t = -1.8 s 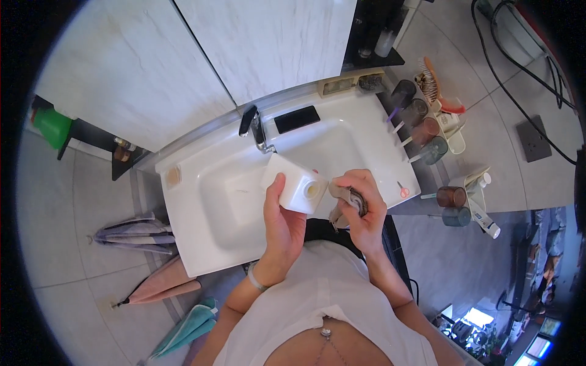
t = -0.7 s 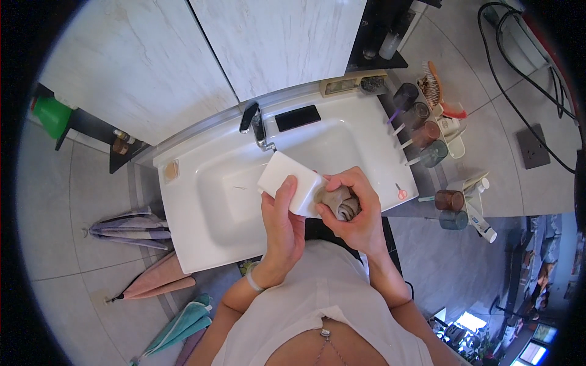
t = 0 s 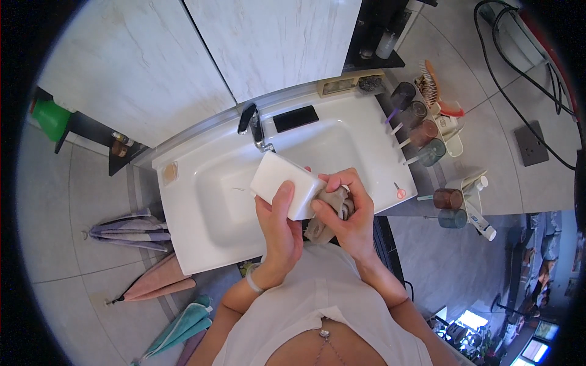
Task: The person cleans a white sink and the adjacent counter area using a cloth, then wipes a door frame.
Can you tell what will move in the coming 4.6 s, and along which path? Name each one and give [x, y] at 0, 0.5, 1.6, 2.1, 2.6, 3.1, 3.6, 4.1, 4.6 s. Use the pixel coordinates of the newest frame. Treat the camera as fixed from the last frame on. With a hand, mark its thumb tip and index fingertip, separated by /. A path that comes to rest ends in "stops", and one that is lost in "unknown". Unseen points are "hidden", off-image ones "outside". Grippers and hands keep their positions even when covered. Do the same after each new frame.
white plastic toothpaste dispenser: [287, 186] [285, 187] [296, 184] [312, 209] [310, 202] [320, 196] [305, 198] [330, 189] [311, 194]
beige cleaning cloth: [330, 212] [327, 213] [329, 201] [336, 187] [334, 205] [359, 193] [341, 198] [358, 192] [365, 190]
left hand: [286, 182]/[285, 166] [281, 186]/[285, 165] [297, 185]/[289, 171] [311, 216]/[299, 183] [285, 192]/[297, 176] [317, 224]/[298, 171] [310, 206]/[297, 166] [334, 227]/[310, 164] [284, 193]/[297, 170]
right hand: [315, 205]/[329, 189] [314, 201]/[328, 190] [332, 168]/[329, 151] [321, 160]/[311, 157] [327, 204]/[320, 190] [371, 168]/[353, 157] [361, 164]/[340, 161] [342, 186]/[358, 174] [391, 158]/[373, 153]

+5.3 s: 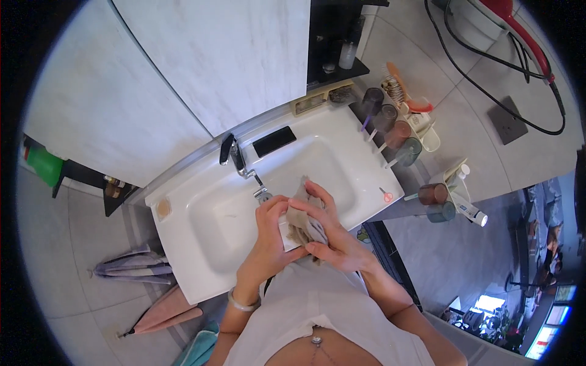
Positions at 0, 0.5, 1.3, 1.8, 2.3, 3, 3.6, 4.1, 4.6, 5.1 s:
white plastic toothpaste dispenser: [289, 233] [291, 232] [292, 217] [281, 194] [282, 200] [276, 202] [281, 203] [316, 219] [367, 212] [388, 206]
beige cleaning cloth: [306, 220] [297, 221] [328, 198] [303, 206] [316, 191] [314, 198] [322, 202] [343, 186] [337, 256] [384, 238]
left hand: [311, 242]/[287, 203] [305, 234]/[284, 204] [305, 231]/[271, 199] [265, 206]/[275, 194] [253, 204]/[286, 190] [244, 204]/[283, 187] [260, 208]/[266, 177] [323, 236]/[305, 191] [375, 231]/[368, 189] [385, 226]/[381, 187]
right hand: [308, 239]/[298, 201] [306, 234]/[298, 219] [323, 200]/[316, 184] [294, 235]/[284, 216] [306, 215]/[304, 191] [316, 206]/[306, 185] [321, 211]/[318, 194] [339, 189]/[339, 179] [373, 210]/[361, 199] [402, 224]/[396, 215]

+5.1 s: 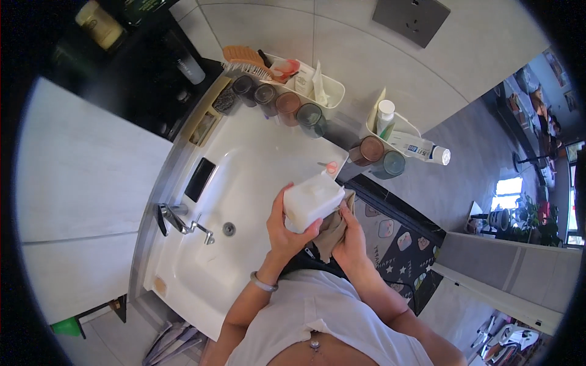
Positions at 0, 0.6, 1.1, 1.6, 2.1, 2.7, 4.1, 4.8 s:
white plastic toothpaste dispenser: [312, 200] [347, 115] [355, 107] [353, 114] [352, 116] [354, 113] [355, 108] [352, 114]
beige cleaning cloth: [332, 229] [339, 225] [343, 219] [343, 214] [340, 212] [319, 177] hidden [243, 216]
left hand: [321, 222]/[293, 186] [362, 133]/[349, 106] [363, 122]/[357, 98] [357, 131]/[354, 112] [355, 134]/[355, 118] [361, 132]/[356, 118] [353, 132]/[360, 114] [238, 219]/[234, 205]
right hand: [345, 205]/[336, 196] [347, 211]/[337, 208] [352, 206]/[342, 203] [349, 200]/[341, 197] [347, 199]/[338, 195] [338, 161]/[333, 155] [332, 151]/[324, 148] [278, 203]/[257, 206]

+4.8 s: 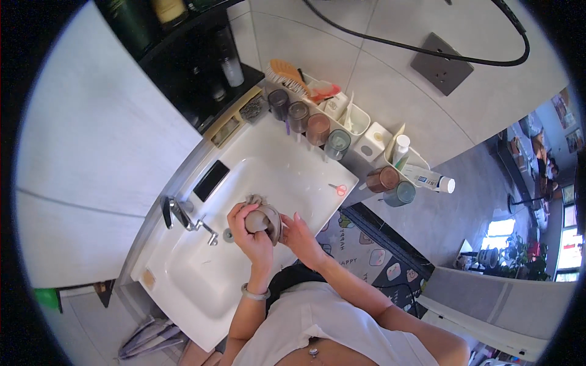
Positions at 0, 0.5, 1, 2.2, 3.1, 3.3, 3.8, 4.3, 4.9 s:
beige cleaning cloth: [262, 220] [258, 232] [243, 239] [240, 227] [255, 233] [255, 231] [278, 222] [268, 253] [272, 237]
left hand: [256, 222]/[256, 207] [242, 264]/[221, 238] [242, 243]/[235, 231] [221, 203]/[230, 204] [257, 240]/[252, 236] [265, 237]/[263, 238] [264, 258]/[257, 239] [266, 258]/[258, 241] [269, 236]/[265, 235]
right hand: [296, 213]/[273, 213] [259, 262]/[249, 253] [236, 244]/[236, 241] [239, 237]/[242, 235] [259, 232]/[258, 227] [261, 228]/[258, 223] [268, 210]/[267, 197] [269, 227]/[264, 236] [285, 252]/[281, 241]

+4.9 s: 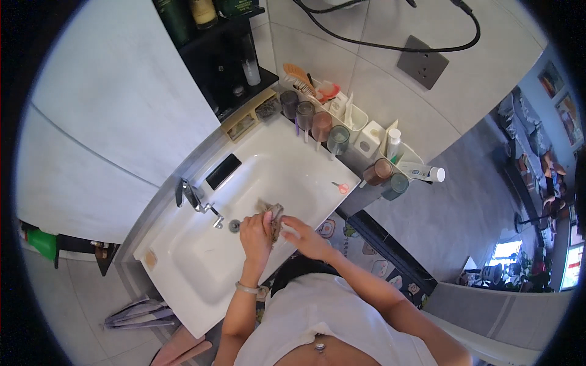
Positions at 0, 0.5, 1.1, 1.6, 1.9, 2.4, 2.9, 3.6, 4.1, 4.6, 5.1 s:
beige cleaning cloth: [273, 218] [300, 215] [303, 202] [301, 207] [292, 210] [302, 223] [311, 230] [397, 261] [455, 311] [499, 338] [509, 310]
black smartphone: [223, 171] [223, 171] [223, 171] [223, 171] [223, 171] [223, 171] [221, 170] [242, 182] [350, 267] hidden hidden
left hand: [271, 216]/[267, 217] [281, 213]/[282, 213] [284, 214]/[283, 216] [267, 205]/[273, 205] [253, 207]/[256, 206] [262, 190]/[265, 195] [241, 181]/[227, 169] [237, 192]/[237, 176] [346, 274]/[348, 264] [405, 273]/[403, 266] [422, 278]/[417, 271]
right hand: [284, 234]/[281, 225] [316, 206]/[311, 208] [329, 186]/[312, 189] [303, 212]/[300, 196] [320, 199]/[321, 194] [305, 226]/[297, 219] [299, 232]/[299, 224] [387, 245]/[389, 236] [457, 302]/[464, 297] [503, 330]/[506, 330] [502, 310]/[508, 308]

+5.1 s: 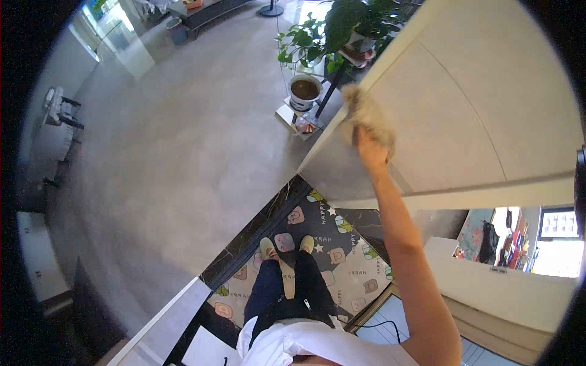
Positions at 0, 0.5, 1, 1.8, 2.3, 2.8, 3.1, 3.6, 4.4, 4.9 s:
beige cleaning cloth: [368, 121] [357, 135] [330, 163] [306, 179] [307, 185] [341, 202] [364, 196] [329, 189] [342, 171] [323, 196]
left hand: [252, 315]/[246, 309] [259, 317]/[254, 313] [264, 309]/[258, 307] [254, 287]/[250, 287] [245, 286]/[240, 285] [265, 224]/[266, 221] [283, 230]/[287, 228] [281, 227]/[284, 225] stops
right hand: [361, 138]/[362, 124] [353, 149]/[360, 144] [329, 174]/[330, 169] [308, 187]/[308, 185] [310, 193]/[311, 193] [341, 210]/[344, 206] [355, 192]/[366, 189] [328, 198]/[329, 192] [334, 174]/[341, 167] [326, 206]/[327, 200]

